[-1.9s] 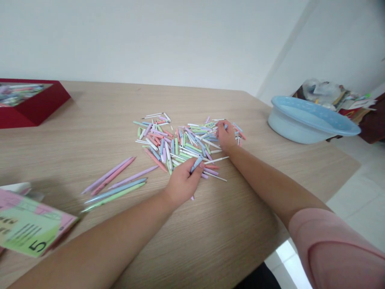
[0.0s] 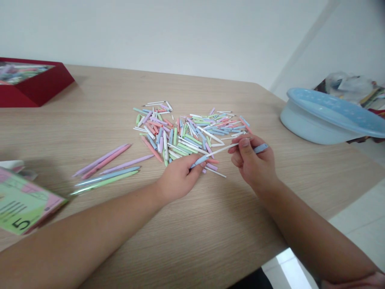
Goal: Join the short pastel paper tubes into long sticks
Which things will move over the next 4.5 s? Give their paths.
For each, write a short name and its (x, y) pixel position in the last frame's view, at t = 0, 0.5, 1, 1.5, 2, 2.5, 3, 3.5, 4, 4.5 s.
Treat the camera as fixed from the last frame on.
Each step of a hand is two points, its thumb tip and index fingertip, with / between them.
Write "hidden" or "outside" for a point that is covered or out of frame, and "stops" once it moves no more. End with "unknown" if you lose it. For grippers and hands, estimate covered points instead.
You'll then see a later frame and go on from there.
light blue tube (pen barrel): (260, 149) (235, 161) (244, 156) (241, 145) (244, 145) (246, 144) (243, 146) (223, 158) (223, 161) (217, 162)
thin white refill stick: (221, 149) (219, 154) (221, 158) (217, 155) (217, 155) (215, 155) (217, 156) hidden hidden hidden
left hand: (205, 164)/(210, 168) (207, 166)/(212, 166) (208, 167)/(210, 171) (206, 164)/(212, 167) (204, 163)/(205, 171) (205, 163)/(203, 172) (206, 164)/(205, 172) (207, 166)/(200, 174) (208, 169)/(206, 173) (208, 168)/(207, 171)
right hand: (242, 139)/(234, 143) (211, 166)/(208, 152) (257, 147)/(238, 148) (240, 143)/(244, 135) (246, 142)/(250, 129) (250, 141)/(254, 129) (243, 145)/(247, 133) (221, 164)/(218, 155) (219, 166)/(218, 162) (222, 169)/(216, 163)

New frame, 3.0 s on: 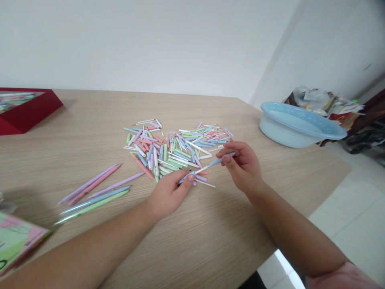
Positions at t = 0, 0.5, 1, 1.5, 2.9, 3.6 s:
light blue tube (pen barrel): (186, 177) (188, 177) (190, 179) (190, 179) (192, 178) (196, 173)
light blue tube (pen barrel): (223, 159) (209, 170) (210, 173) (204, 175) (208, 173) (210, 165)
left hand: (194, 177)/(195, 185) (195, 179)/(191, 188) (197, 181)/(196, 186) (196, 181)/(197, 184) (197, 181)/(197, 183) (194, 181)/(199, 173)
right hand: (223, 157)/(225, 147) (207, 176)/(204, 168) (205, 178)/(205, 174) (208, 181)/(203, 176) (208, 180)/(206, 174) (206, 167)/(212, 169)

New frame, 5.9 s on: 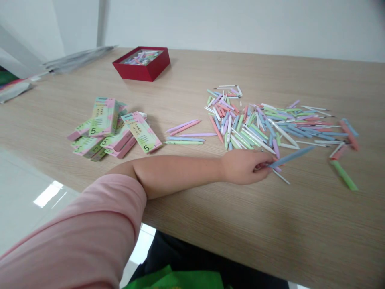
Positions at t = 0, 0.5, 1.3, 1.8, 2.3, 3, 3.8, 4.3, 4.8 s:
light blue tube (pen barrel): (279, 163) (283, 161) (281, 166) (207, 146) (216, 144) (190, 145) stops
light blue tube (pen barrel): (300, 153) (306, 152) (312, 166) (223, 152) (228, 148) (220, 145) (212, 142) stops
long white pen-like stick: (284, 134) (284, 134) (284, 134) (284, 134) (280, 136) (274, 138) (259, 159) (267, 179) (267, 181)
left hand: (270, 172)/(278, 167) (271, 171)/(279, 167) (271, 170)/(279, 168) (201, 147)/(206, 144) (216, 155)/(227, 143) (229, 153)/(238, 153) (239, 163)/(242, 157) (245, 176)/(247, 173) (246, 178)/(246, 174)

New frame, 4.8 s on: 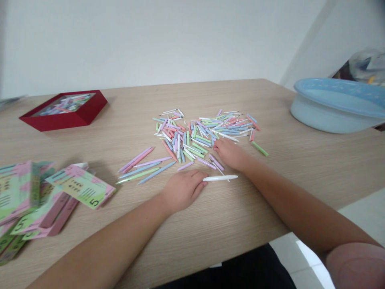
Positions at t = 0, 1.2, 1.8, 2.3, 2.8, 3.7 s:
long white pen-like stick: (220, 178) (198, 164) (199, 164) (186, 160) (193, 169) (196, 166)
left hand: (206, 184)/(207, 180) (198, 174)/(199, 171) (200, 175)/(198, 178) (200, 169)/(195, 169) (203, 179)/(201, 178) (204, 180)/(202, 179)
right hand: (215, 148)/(214, 150) (220, 148)/(220, 148) (217, 151)/(216, 152) (217, 153)/(217, 151) (220, 151)/(219, 151) (222, 159)/(223, 149)

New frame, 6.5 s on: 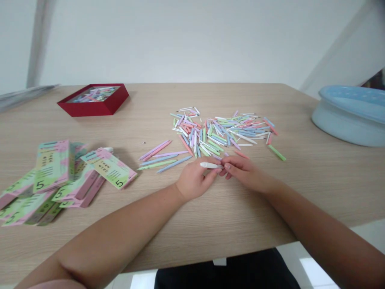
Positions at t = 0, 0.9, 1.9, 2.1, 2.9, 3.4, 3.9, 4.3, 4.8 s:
long white pen-like stick: (211, 165) (205, 157) (228, 164) (226, 163) (229, 168) (227, 171) (243, 130) (166, 149) (166, 149)
left hand: (219, 172)/(221, 167) (217, 163)/(217, 161) (223, 173)/(227, 170) (220, 171)/(225, 166) (222, 169)/(220, 178) (220, 176)/(218, 177) (221, 178)/(220, 167) (219, 179)/(218, 175) (218, 179)/(216, 177)
right hand: (224, 166)/(219, 170) (226, 169)/(224, 165) (232, 162)/(229, 159) (232, 159)/(232, 165) (232, 171)/(231, 171) (229, 170)/(234, 174) (252, 132)/(255, 140) (183, 137)/(185, 131) (208, 140)/(207, 134)

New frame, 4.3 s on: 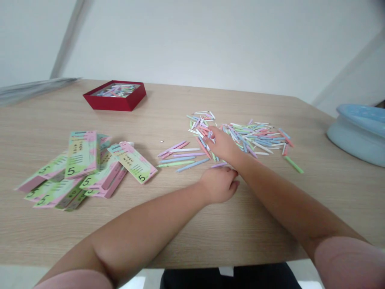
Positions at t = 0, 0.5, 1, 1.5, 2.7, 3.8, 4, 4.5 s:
left hand: (239, 184)/(235, 180) (238, 183)/(234, 182) (237, 182)/(237, 179) (237, 180)/(237, 176) (237, 180)/(236, 177) (233, 168)/(232, 173) (237, 177)/(237, 178) (238, 187)/(243, 188)
right hand: (204, 138)/(205, 133) (224, 144)/(223, 138) (237, 141)/(234, 140) (250, 143)/(246, 142) (267, 135)/(265, 144) (271, 168)/(261, 156) (276, 185)/(271, 167) (250, 161)/(248, 146)

